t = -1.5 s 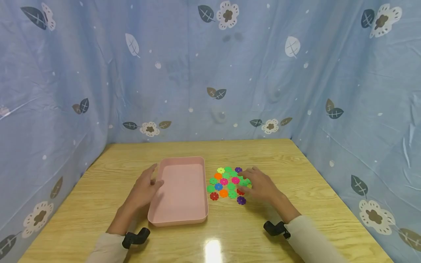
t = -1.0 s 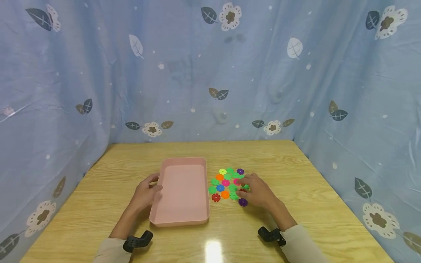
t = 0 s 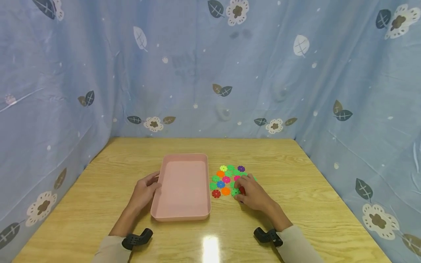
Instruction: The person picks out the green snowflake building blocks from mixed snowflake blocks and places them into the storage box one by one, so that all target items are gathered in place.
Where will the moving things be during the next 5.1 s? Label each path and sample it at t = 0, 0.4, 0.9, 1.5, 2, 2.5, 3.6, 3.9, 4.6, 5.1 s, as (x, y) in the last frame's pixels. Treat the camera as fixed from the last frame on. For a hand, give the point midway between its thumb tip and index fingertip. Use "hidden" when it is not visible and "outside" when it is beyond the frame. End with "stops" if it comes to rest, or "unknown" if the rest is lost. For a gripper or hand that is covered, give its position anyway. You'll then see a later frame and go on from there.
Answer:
green snowflake block: (235, 192) (236, 192) (231, 185) (209, 177) (187, 181) (178, 189) (166, 201) (164, 203) stops
right hand: (236, 194) (237, 194) (231, 185) (209, 177) (188, 181) (178, 188) (167, 201) (166, 202) (165, 201) (164, 198)

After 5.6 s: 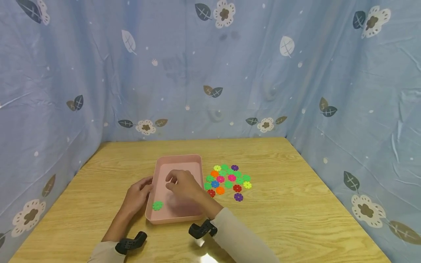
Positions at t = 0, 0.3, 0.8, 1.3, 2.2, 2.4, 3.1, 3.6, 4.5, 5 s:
green snowflake block: (208, 186) (208, 186) (208, 186) (208, 186) (208, 186) (208, 186) (207, 186) (208, 182) (204, 175) (201, 171)
right hand: (166, 184) (174, 178) (185, 173) (199, 168) (209, 182) (207, 185) (209, 188) (210, 183) (206, 173) (203, 171)

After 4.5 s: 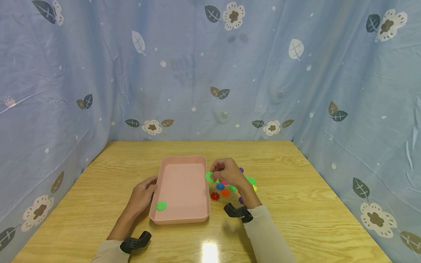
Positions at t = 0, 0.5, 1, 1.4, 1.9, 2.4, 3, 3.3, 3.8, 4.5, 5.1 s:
green snowflake block: (210, 177) (206, 173) (198, 175) (189, 178) (179, 184) (173, 194) (173, 203) stops
right hand: (212, 175) (209, 173) (200, 174) (191, 175) (179, 182) (174, 193) (174, 201) (174, 202) (175, 204) (173, 203) (176, 194)

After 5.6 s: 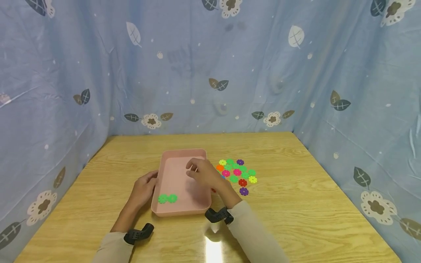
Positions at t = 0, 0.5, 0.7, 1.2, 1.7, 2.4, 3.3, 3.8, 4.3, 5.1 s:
green snowflake block: (215, 173) (215, 173) (215, 173) (215, 173) (215, 173) (214, 171) (216, 166) (217, 163) (216, 162) (210, 160)
right hand: (187, 172) (200, 164) (203, 163) (212, 166) (214, 171) (214, 174) (216, 166) (216, 164) (215, 162) (210, 161)

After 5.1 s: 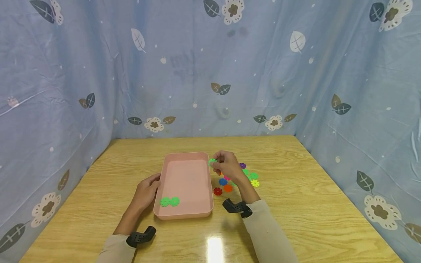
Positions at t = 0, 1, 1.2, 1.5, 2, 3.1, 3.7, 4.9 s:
green snowflake block: (212, 162) (203, 169) (201, 171) (195, 177) (186, 190) (186, 199) stops
right hand: (212, 164) (202, 171) (201, 172) (196, 176) (187, 190) (186, 199) (186, 200) (188, 191)

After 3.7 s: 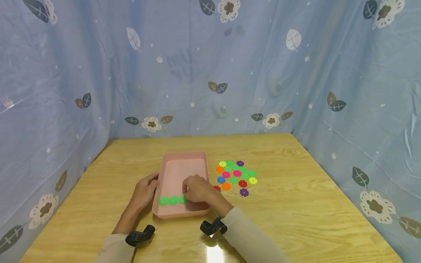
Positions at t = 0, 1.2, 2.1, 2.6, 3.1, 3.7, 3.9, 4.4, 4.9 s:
right hand: (185, 199) (187, 190) (206, 170) (225, 160) (231, 158) (231, 160) stops

